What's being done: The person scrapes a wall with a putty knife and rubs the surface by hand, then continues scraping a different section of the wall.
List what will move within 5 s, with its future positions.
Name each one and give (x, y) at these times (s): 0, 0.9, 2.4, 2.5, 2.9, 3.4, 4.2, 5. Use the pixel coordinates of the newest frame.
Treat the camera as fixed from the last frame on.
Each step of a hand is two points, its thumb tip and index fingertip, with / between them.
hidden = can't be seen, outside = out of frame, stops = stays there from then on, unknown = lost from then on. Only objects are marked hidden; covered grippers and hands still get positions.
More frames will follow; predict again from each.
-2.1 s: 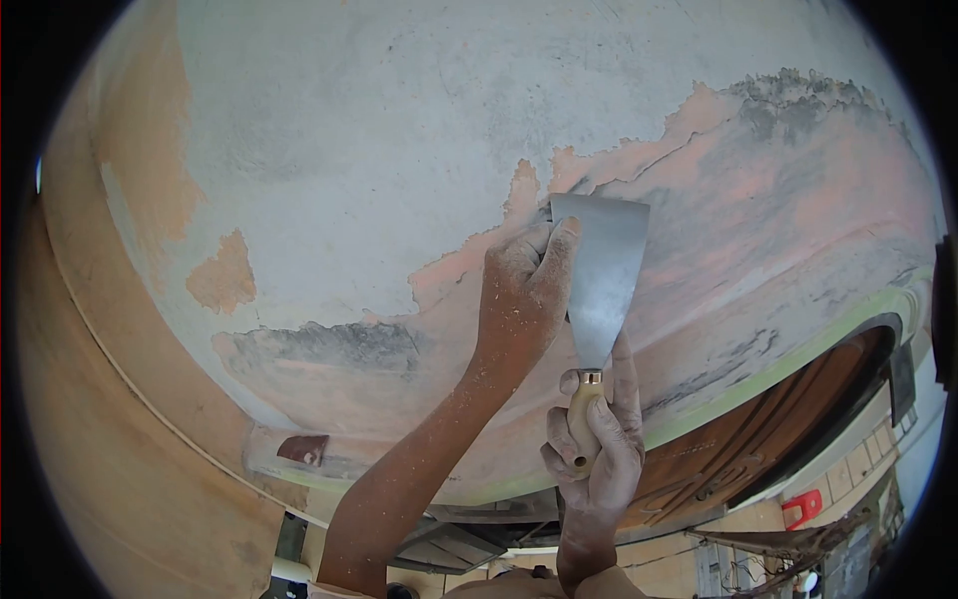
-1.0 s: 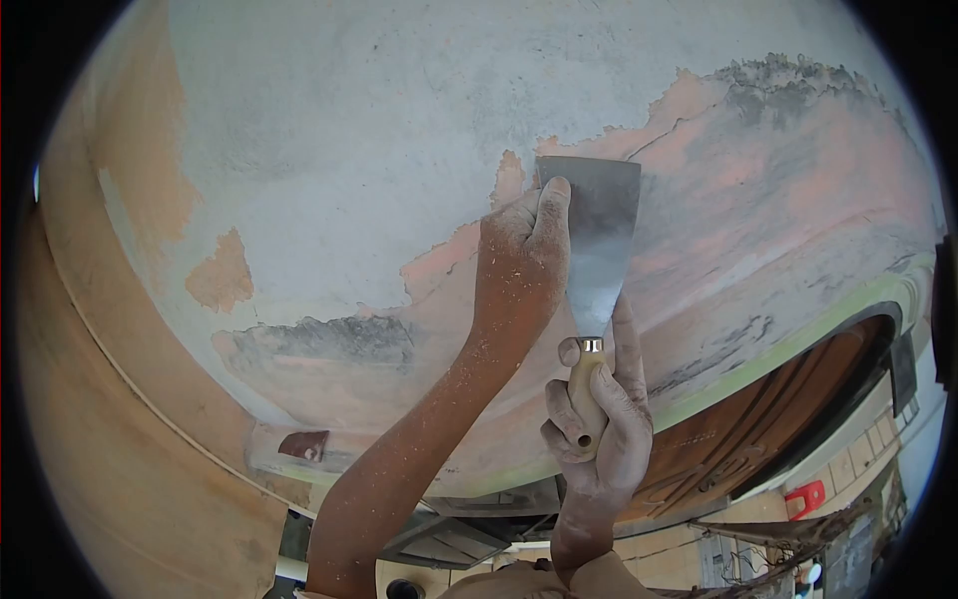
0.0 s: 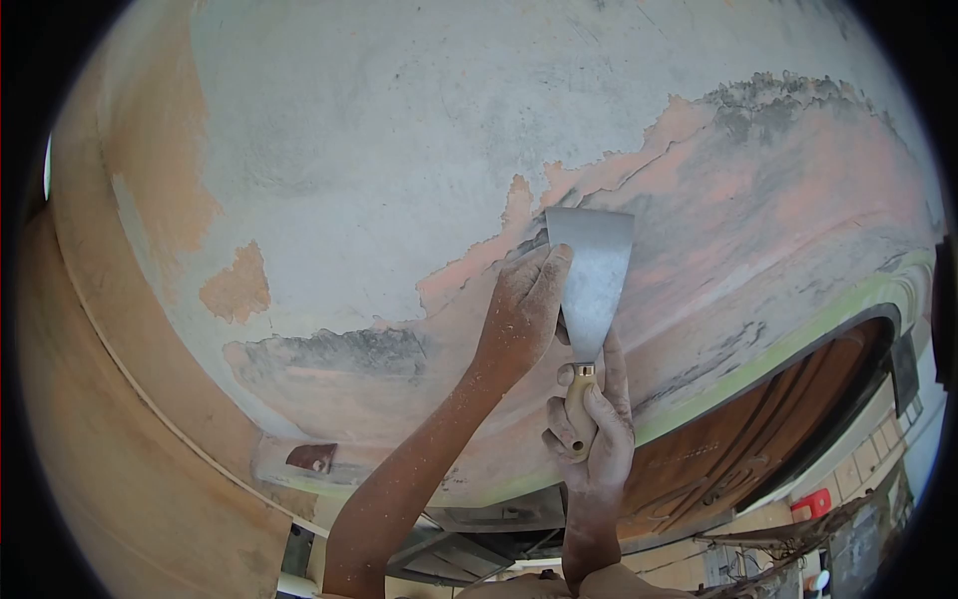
left hand: (562, 244)/(563, 292) (557, 231)/(552, 279) (573, 236)/(572, 268) (569, 229)/(570, 264) (574, 238)/(571, 272) (563, 247)/(569, 276) (548, 238)/(556, 280) (540, 239)/(563, 292)
right hand: (593, 387)/(604, 328) (598, 388)/(607, 327) (612, 379)/(619, 319) (612, 377)/(619, 317) (615, 376)/(619, 318) (609, 377)/(613, 320) (597, 372)/(602, 317) (596, 366)/(598, 309)

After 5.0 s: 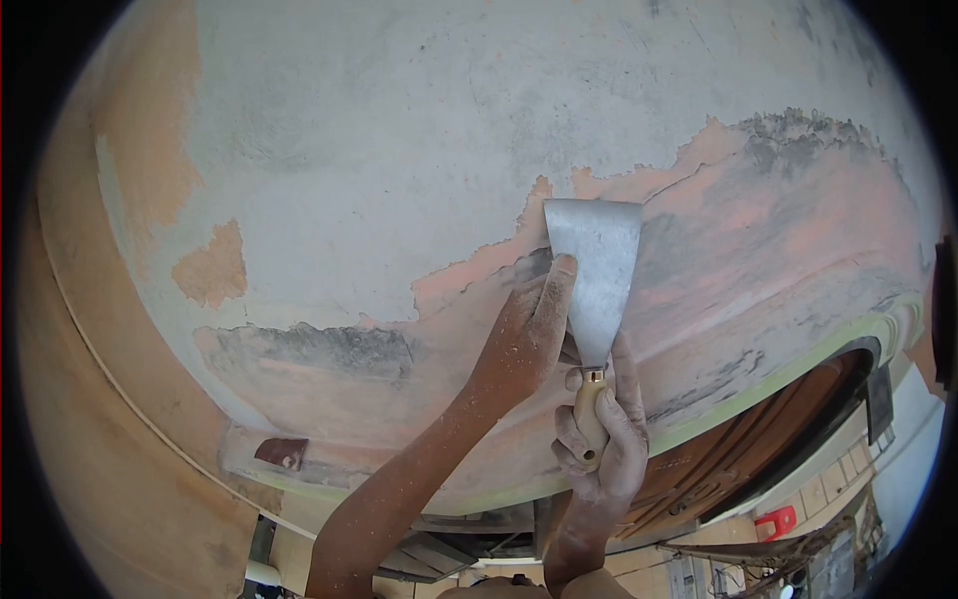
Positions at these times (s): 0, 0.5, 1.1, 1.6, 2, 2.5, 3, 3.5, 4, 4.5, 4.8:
putty knife with wooden handle: (594, 310) (591, 302) (671, 339) (707, 378) (704, 385) (694, 386) (600, 321) (595, 320) (608, 308) (618, 307) (629, 310)
left hand: (559, 249)/(573, 306) (563, 259)/(580, 298) (422, 214)/(394, 120) (579, 382)/(635, 342) (614, 212)/(625, 96) (489, 211)/(488, 108) (545, 322)/(580, 281) (567, 308)/(584, 270) (588, 331)/(590, 254) (602, 330)/(596, 250) (609, 331)/(602, 251)
right hand: (604, 388)/(607, 327) (604, 387)/(610, 327) (625, 427)/(655, 373) (618, 454)/(680, 419) (614, 458)/(655, 420) (617, 465)/(636, 418) (600, 397)/(591, 351) (600, 399)/(592, 355) (608, 394)/(611, 344) (630, 400)/(630, 335) (644, 405)/(650, 341)

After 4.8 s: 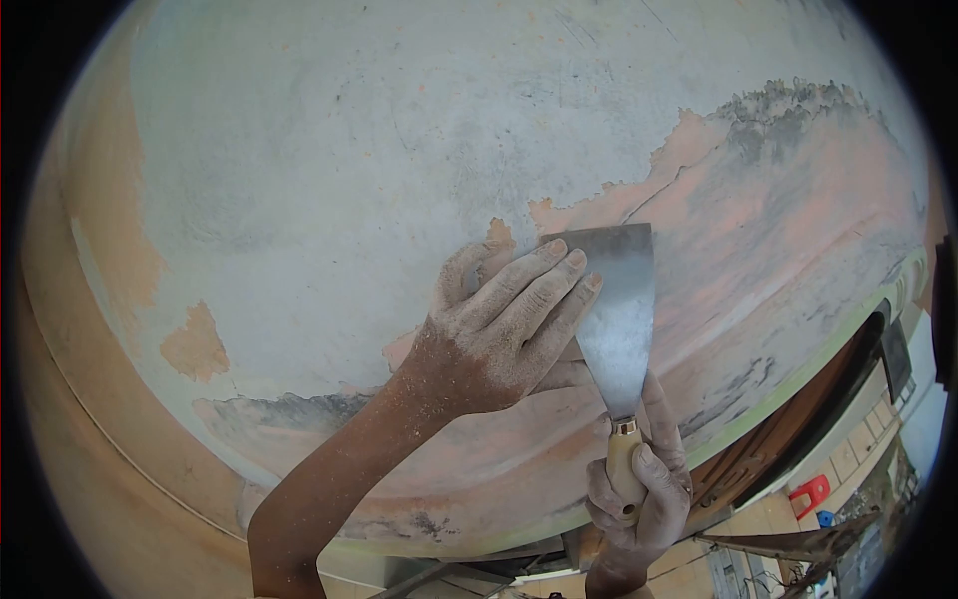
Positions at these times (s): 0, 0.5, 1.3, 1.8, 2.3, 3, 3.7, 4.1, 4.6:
left hand: (595, 379)/(578, 289) (593, 369)/(577, 285) (593, 371)/(586, 284) (589, 370)/(585, 298) (583, 360)/(581, 298) (593, 362)/(588, 297) (578, 334)/(585, 290) (608, 372)/(590, 287) (607, 364)/(584, 276)
right hand: (643, 449)/(646, 374) (638, 451)/(641, 373) (644, 459)/(642, 387) (638, 462)/(641, 388) (637, 455)/(643, 381) (659, 459)/(655, 384) stops

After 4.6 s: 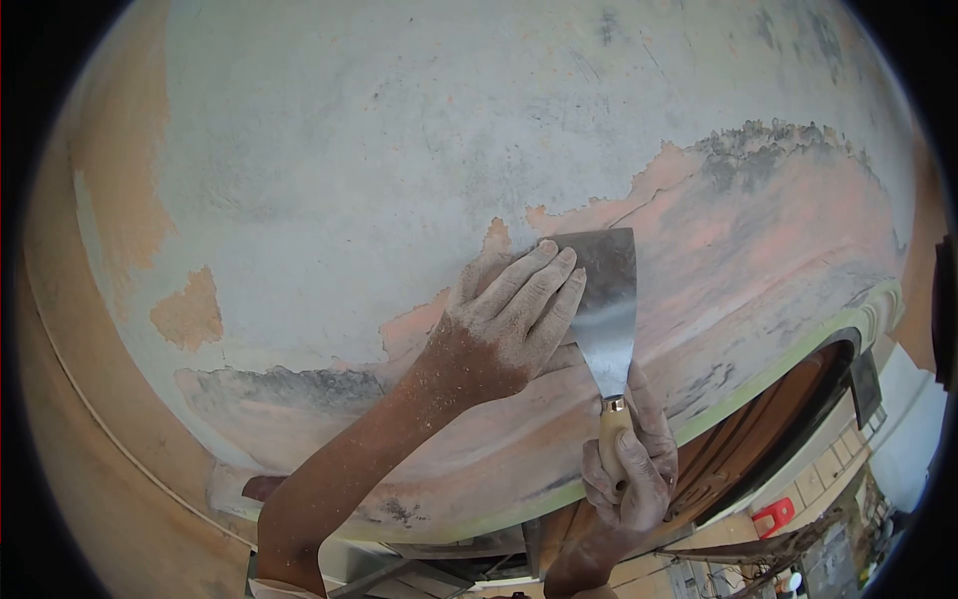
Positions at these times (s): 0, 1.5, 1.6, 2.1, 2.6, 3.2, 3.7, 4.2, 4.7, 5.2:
putty knife with wooden handle: (606, 338) (603, 327) (599, 330) (598, 320) (598, 315) (595, 328) (594, 327) (595, 321) (600, 307) (597, 309)
left hand: (582, 350)/(568, 273) (561, 317)/(563, 267) (567, 314)/(563, 258) (569, 316)/(562, 249) (566, 321)/(558, 255) (555, 311)/(556, 259) (551, 303)/(554, 258) (549, 302)/(560, 262) (553, 289)/(564, 247) (556, 295)/(561, 250)
right hand: (629, 433)/(627, 365) (629, 421)/(626, 356) (622, 423)/(622, 355) (618, 415)/(621, 348) (620, 408)/(618, 343) (616, 424)/(615, 356) (611, 419)/(615, 350) (613, 416)/(618, 349) (616, 401)/(619, 337) (615, 403)/(617, 339)

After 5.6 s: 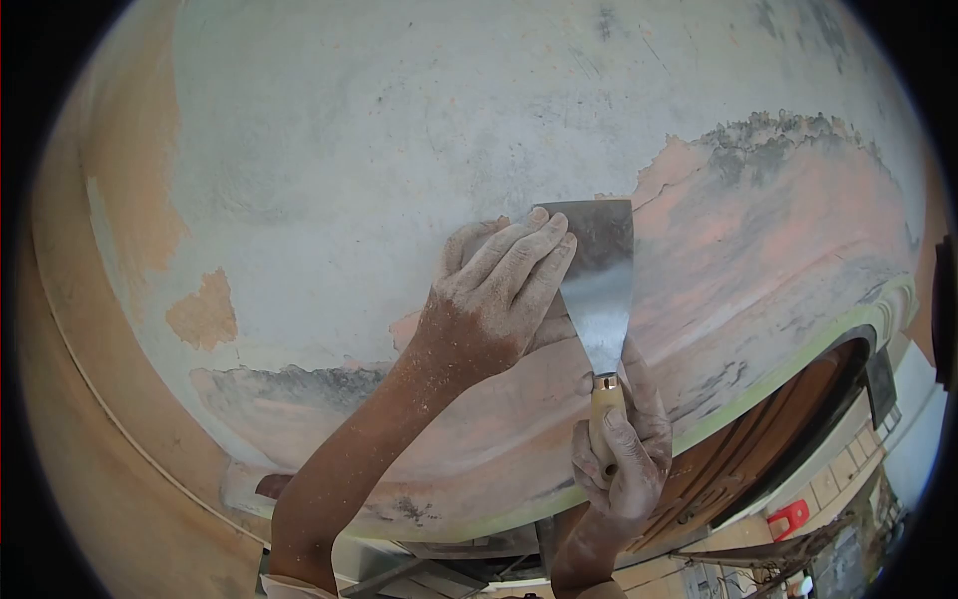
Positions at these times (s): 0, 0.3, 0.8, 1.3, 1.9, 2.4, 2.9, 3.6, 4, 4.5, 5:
putty knife with wooden handle: (602, 314) (608, 317) (614, 322) (624, 326) (617, 333) (620, 328) (618, 331) (616, 333) (621, 318) stops
left hand: (559, 299)/(566, 250) (563, 298)/(574, 256) (566, 307)/(577, 266) (581, 316)/(586, 269) (568, 305)/(579, 261) (597, 329)/(584, 262) (587, 328)/(584, 272) (581, 314)/(579, 265) (578, 303)/(586, 257) stops
right hand: (612, 412)/(620, 342) (622, 411)/(628, 347) (633, 416)/(637, 351) (644, 421)/(648, 352) (634, 420)/(640, 354) (644, 421)/(645, 356) (639, 430)/(645, 363) (630, 433)/(643, 365) (636, 413)/(643, 348) stops

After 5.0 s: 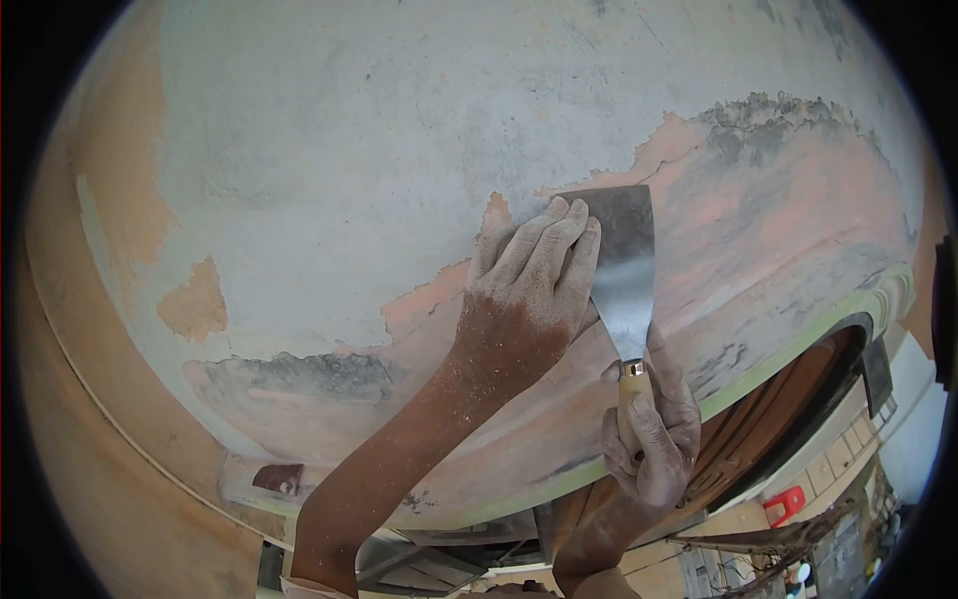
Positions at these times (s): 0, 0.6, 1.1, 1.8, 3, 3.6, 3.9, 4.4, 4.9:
putty knife with wooden handle: (626, 299) (620, 307) (612, 307) (616, 305) (616, 301) (623, 292) (662, 285) (738, 349) (705, 369)
left hand: (580, 279)/(587, 235) (578, 285)/(584, 239) (568, 279)/(574, 236) (586, 292)/(582, 231) (575, 271)/(583, 221) (579, 278)/(587, 221) (565, 391)/(574, 349) (548, 402)/(559, 382) (401, 502)/(383, 475)
right hand: (637, 402)/(648, 333) (635, 397)/(640, 327) (625, 400)/(636, 329) (630, 401)/(639, 331) (624, 392)/(634, 325) (638, 397)/(645, 329) (642, 378)/(673, 322) (667, 432)/(721, 387) (623, 438)/(702, 405)

